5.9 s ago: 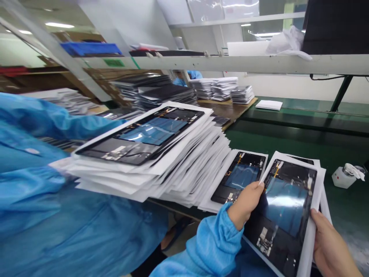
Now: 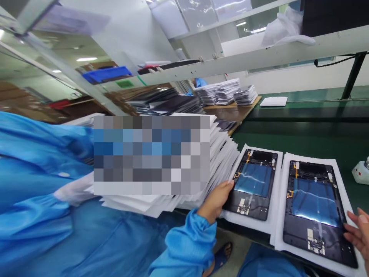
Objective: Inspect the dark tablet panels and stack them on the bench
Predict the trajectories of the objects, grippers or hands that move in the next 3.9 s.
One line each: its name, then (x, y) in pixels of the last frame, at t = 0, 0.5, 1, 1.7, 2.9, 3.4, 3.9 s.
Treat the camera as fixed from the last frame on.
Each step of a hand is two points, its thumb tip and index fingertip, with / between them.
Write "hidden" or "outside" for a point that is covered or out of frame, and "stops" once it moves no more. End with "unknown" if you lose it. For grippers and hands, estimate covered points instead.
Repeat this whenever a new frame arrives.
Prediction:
dark tablet panel: (316, 211) (316, 211) (311, 204) (311, 200) (316, 214) hidden hidden
white foam sheet: (254, 190) (248, 189) (242, 187) stops
white foam sheet: (316, 215) (316, 215) (311, 209) (312, 205) (317, 215) (307, 215) (311, 225)
right hand: (355, 216)/(353, 213) (349, 218)/(347, 214) (336, 190)/(333, 191) (342, 188)/(338, 189) (354, 199)/(346, 202) (335, 208)/(332, 207) (320, 215)/(316, 215)

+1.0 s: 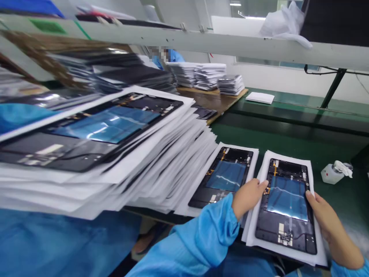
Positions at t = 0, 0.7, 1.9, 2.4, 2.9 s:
dark tablet panel: (287, 203) (287, 200) (291, 213) hidden hidden
white foam sheet: (287, 208) (288, 205) (292, 214) (282, 214) (285, 224)
left hand: (266, 181)/(262, 188) (263, 180)/(262, 187) (263, 190)/(269, 194) unknown
right hand: (310, 191)/(307, 191) (315, 189)/(312, 189) (324, 198)/(317, 202) (308, 207)/(304, 206) (295, 214)/(291, 213)

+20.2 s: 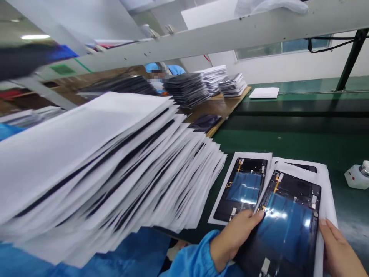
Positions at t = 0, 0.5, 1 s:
dark tablet panel: (283, 227) (264, 213) (238, 193)
white foam sheet: (294, 223) (272, 212) (239, 197)
left hand: (266, 209)/(262, 221) (243, 204)/(246, 206) (225, 190)/(218, 199)
right hand: (320, 217)/(316, 219) (315, 221)/(316, 220) (327, 214)/(329, 212)

